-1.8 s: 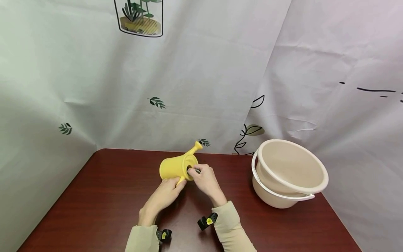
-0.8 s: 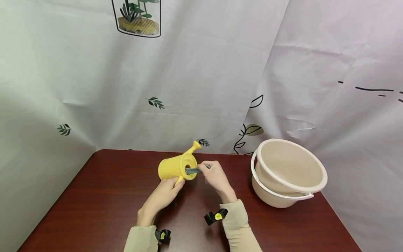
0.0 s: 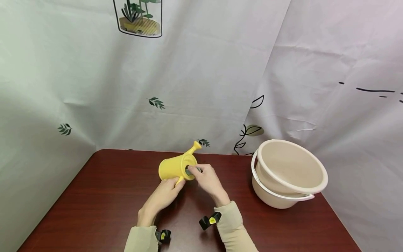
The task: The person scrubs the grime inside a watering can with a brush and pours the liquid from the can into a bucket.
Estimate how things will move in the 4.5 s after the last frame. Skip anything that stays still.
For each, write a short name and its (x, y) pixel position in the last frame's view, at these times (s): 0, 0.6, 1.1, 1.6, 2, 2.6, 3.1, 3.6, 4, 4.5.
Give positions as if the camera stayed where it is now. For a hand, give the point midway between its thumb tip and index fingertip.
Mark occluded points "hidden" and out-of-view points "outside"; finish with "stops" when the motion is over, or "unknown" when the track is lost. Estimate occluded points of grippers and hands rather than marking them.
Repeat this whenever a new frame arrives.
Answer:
right hand: (186, 174) (193, 171) (191, 171) (187, 175) (189, 174) (198, 170) (192, 172) (188, 176) (190, 173) (196, 173)

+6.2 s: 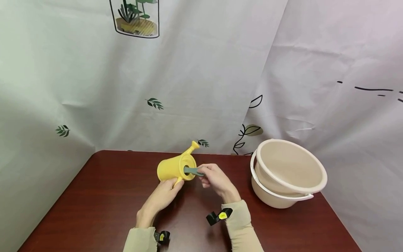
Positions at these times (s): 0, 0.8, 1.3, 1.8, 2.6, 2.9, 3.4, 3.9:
right hand: (193, 175) (189, 174) (186, 174) (192, 173) (190, 175) (185, 175) (185, 176) (193, 174)

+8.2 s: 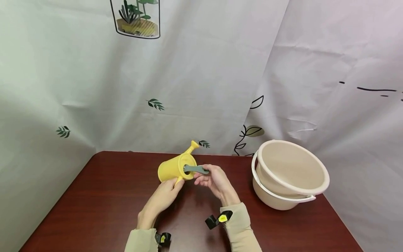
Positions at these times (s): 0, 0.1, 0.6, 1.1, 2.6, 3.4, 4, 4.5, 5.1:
right hand: (196, 169) (196, 168) (191, 169) (186, 172) (189, 171) (186, 172) (187, 172) (190, 171) (186, 171)

